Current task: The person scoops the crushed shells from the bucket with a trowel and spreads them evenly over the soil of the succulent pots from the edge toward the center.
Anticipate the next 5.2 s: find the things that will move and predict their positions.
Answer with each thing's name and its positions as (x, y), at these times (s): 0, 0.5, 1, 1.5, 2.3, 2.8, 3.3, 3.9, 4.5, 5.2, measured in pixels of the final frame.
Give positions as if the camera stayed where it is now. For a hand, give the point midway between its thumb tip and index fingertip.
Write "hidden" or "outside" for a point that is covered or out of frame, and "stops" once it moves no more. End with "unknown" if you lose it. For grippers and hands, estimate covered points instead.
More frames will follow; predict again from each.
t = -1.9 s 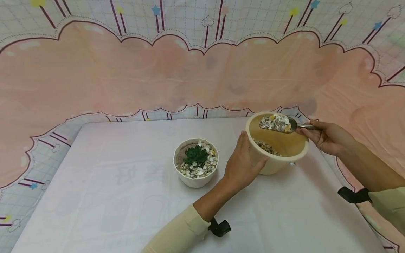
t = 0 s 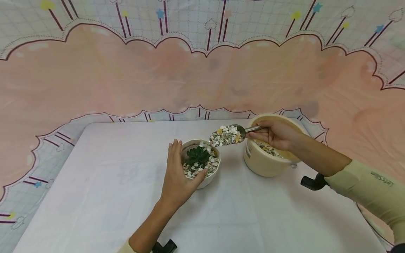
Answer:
metal trowel: (236, 134) (232, 134) (227, 135) (228, 136) (228, 135) stops
scoopful of crushed shells: (227, 136) (222, 137) (218, 138) stops
right hand: (250, 124) (246, 123) (241, 123) (241, 123) (241, 122) (242, 121) (241, 120) stops

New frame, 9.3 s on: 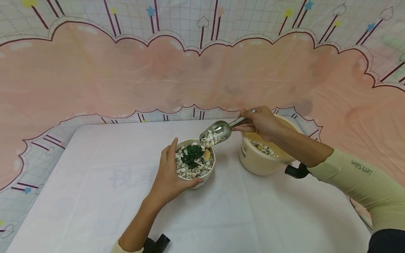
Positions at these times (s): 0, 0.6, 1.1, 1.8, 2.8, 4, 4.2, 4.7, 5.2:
metal trowel: (222, 130) (221, 130) (220, 128) (221, 129) (219, 128) (220, 123) (226, 116) (283, 103) (270, 139)
scoopful of crushed shells: (211, 139) (208, 139) (206, 139) (205, 141) (200, 143) (196, 146) stops
right hand: (235, 115) (233, 114) (232, 114) (234, 113) (232, 112) (237, 107) (247, 101) (297, 70) (263, 114)

